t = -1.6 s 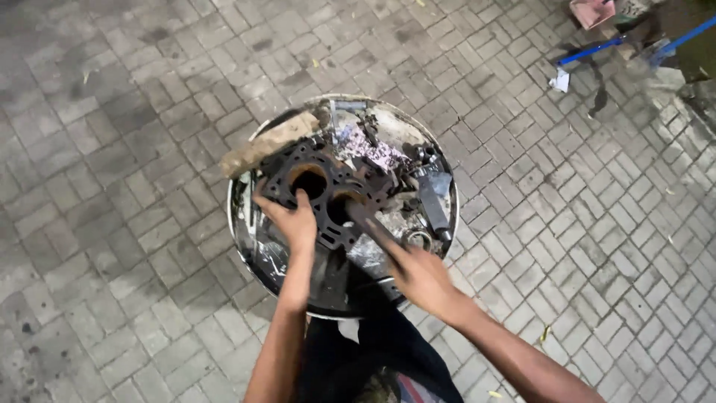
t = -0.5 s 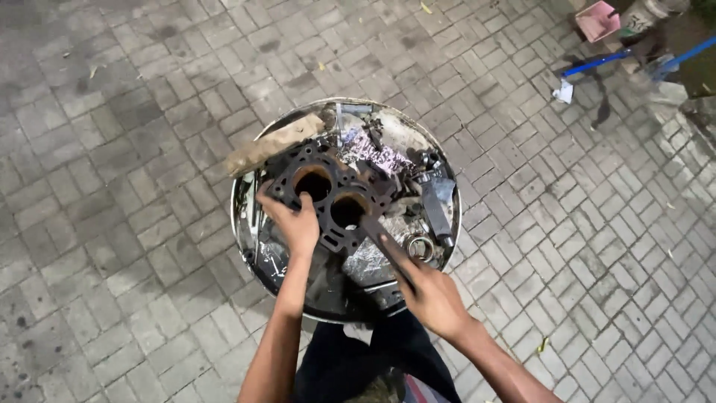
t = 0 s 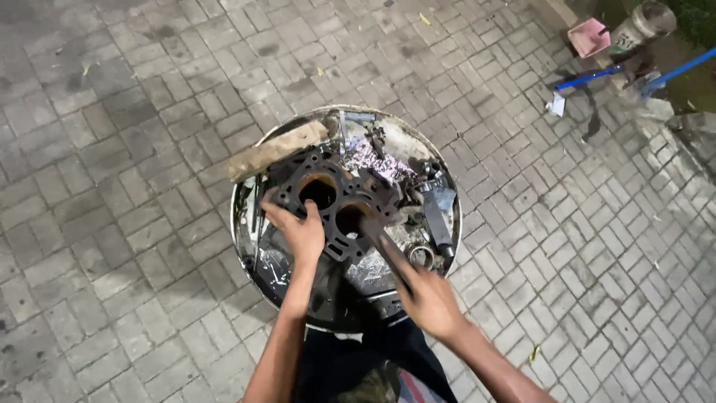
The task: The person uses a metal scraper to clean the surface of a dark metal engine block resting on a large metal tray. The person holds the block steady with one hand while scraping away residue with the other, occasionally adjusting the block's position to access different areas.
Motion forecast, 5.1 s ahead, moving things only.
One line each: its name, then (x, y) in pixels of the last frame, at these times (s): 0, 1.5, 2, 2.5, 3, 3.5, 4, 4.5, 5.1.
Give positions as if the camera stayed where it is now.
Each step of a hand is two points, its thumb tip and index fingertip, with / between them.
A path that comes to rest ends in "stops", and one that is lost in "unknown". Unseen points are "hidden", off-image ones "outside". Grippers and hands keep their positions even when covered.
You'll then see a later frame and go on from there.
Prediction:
flat metal scraper: (388, 251) (393, 259) (379, 249) (366, 221) (378, 239) (391, 258) (380, 240) (368, 216) (397, 263)
right hand: (399, 281)/(384, 246) (398, 288)/(385, 253) (383, 276)/(372, 240) (374, 247)/(361, 218) (387, 266)/(373, 227) (401, 286)/(388, 246) (391, 266)/(379, 237) (378, 244)/(364, 215) (404, 293)/(392, 258)

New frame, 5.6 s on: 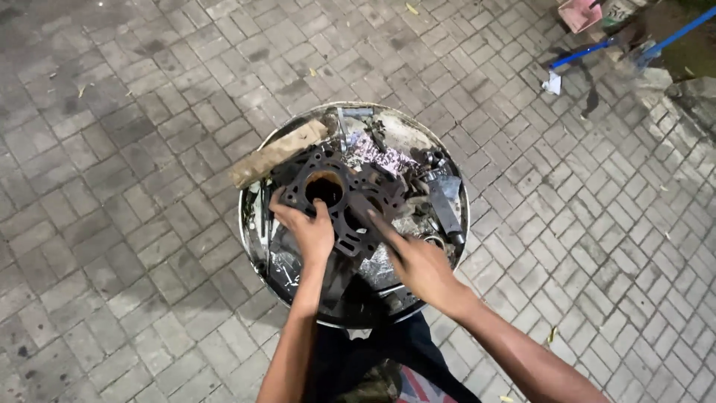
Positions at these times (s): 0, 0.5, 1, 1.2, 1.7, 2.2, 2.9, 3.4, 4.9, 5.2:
flat metal scraper: (378, 224) (383, 224) (406, 248) (373, 216) (398, 230) (408, 250) (436, 289) (395, 266) hidden (392, 277)
dirty grey rag: (415, 208) (415, 208) (415, 208) (415, 208) (415, 208) (415, 208) (415, 208) (415, 208) (372, 244) (381, 210)
left hand: (314, 202)/(283, 189) (317, 198)/(282, 187) (318, 196)/(270, 201) (315, 201)/(279, 188) (317, 203)/(272, 204) (316, 198)/(270, 199) (310, 198)/(260, 209) (260, 258)/(252, 246) (303, 296)/(295, 278) (302, 300)/(289, 282)
right hand: (392, 251)/(373, 218) (397, 249)/(376, 215) (417, 279)/(399, 242) (384, 240)/(366, 213) (414, 258)/(394, 223) (411, 282)/(400, 244) (428, 309)/(446, 276) (390, 293)/(405, 255) (368, 242)/(384, 234) (382, 210)/(423, 192)

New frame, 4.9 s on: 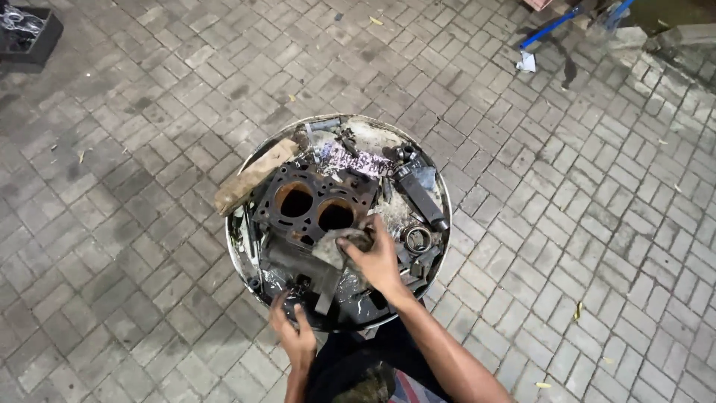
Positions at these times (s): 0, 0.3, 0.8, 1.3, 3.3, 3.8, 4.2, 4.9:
flat metal scraper: hidden (382, 275) (382, 275) (382, 275) (382, 275) (382, 275) (384, 272) (363, 239)
dirty grey rag: (345, 243) (354, 211) (350, 201) (367, 202) (398, 246) (398, 246) (398, 246) (390, 258)
left hand: (295, 307)/(286, 291) (296, 311)/(283, 296) (306, 301)/(286, 287) (309, 303)/(287, 286) (302, 307)/(284, 282) (249, 246)/(234, 229) (291, 183)/(289, 160) (305, 186)/(307, 169)
right hand: (341, 243)/(356, 232) (355, 211)/(394, 188) (350, 206)/(394, 183) (362, 180)/(386, 158) unknown

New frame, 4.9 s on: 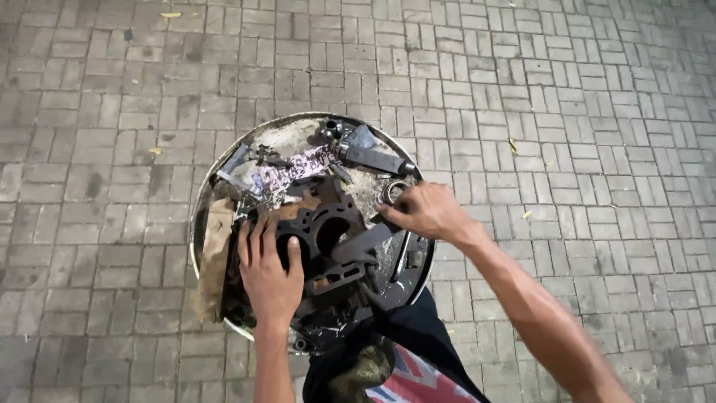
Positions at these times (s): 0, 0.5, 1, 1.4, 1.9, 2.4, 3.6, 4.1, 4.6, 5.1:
flat metal scraper: (374, 236) (461, 235) (377, 215) (372, 206) (357, 235) (383, 201) (346, 235) (371, 198) (355, 234) (364, 204)
dirty grey rag: (397, 228) (402, 241) (393, 252) stops
left hand: (291, 237)/(276, 220) (394, 258)/(397, 239) (310, 256)/(302, 245) (286, 243)/(250, 217) (270, 250)/(251, 217) (270, 258)/(244, 215) stops
right hand: (385, 211)/(409, 225) (474, 212)/(483, 242) (396, 196)/(398, 204) (385, 184)/(391, 193) (374, 213)/(387, 210) (387, 193)/(400, 192) (359, 200)/(375, 212) (376, 180)/(383, 189) (376, 206)/(385, 197) (377, 186)/(385, 187)

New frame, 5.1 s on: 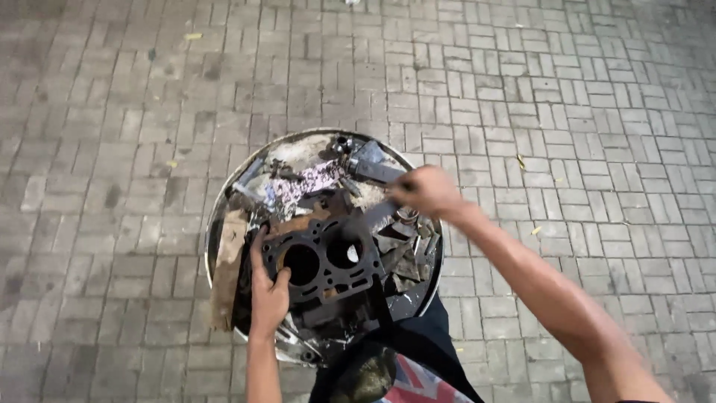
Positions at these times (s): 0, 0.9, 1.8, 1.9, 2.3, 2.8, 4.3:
flat metal scraper: (375, 215) (390, 225) (350, 230) (369, 232) (363, 217) (368, 228) (356, 238)
right hand: (388, 198)/(395, 199) (402, 250)/(391, 215) (382, 247)/(355, 227) (400, 248)/(369, 227) (398, 221)/(367, 215) (389, 228)/(369, 229) (376, 236)/(361, 231)

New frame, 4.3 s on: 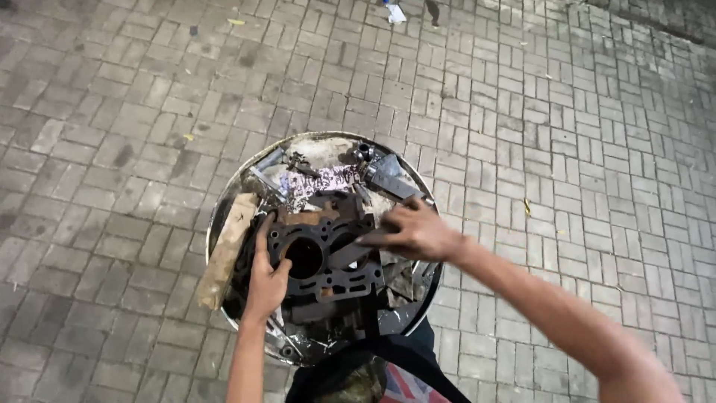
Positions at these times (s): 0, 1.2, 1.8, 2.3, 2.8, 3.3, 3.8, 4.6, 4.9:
flat metal scraper: (364, 246) (396, 221) (359, 253) (419, 213) (416, 229) (407, 233) (378, 237) (377, 230) (387, 226)
right hand: (383, 249)/(369, 241) (408, 225)/(392, 223) (382, 255)/(364, 245) (431, 251)/(422, 208) (436, 227)/(435, 219) (449, 196)/(445, 202) (415, 168)/(411, 192) (412, 159)/(413, 179) (421, 159)/(418, 178)

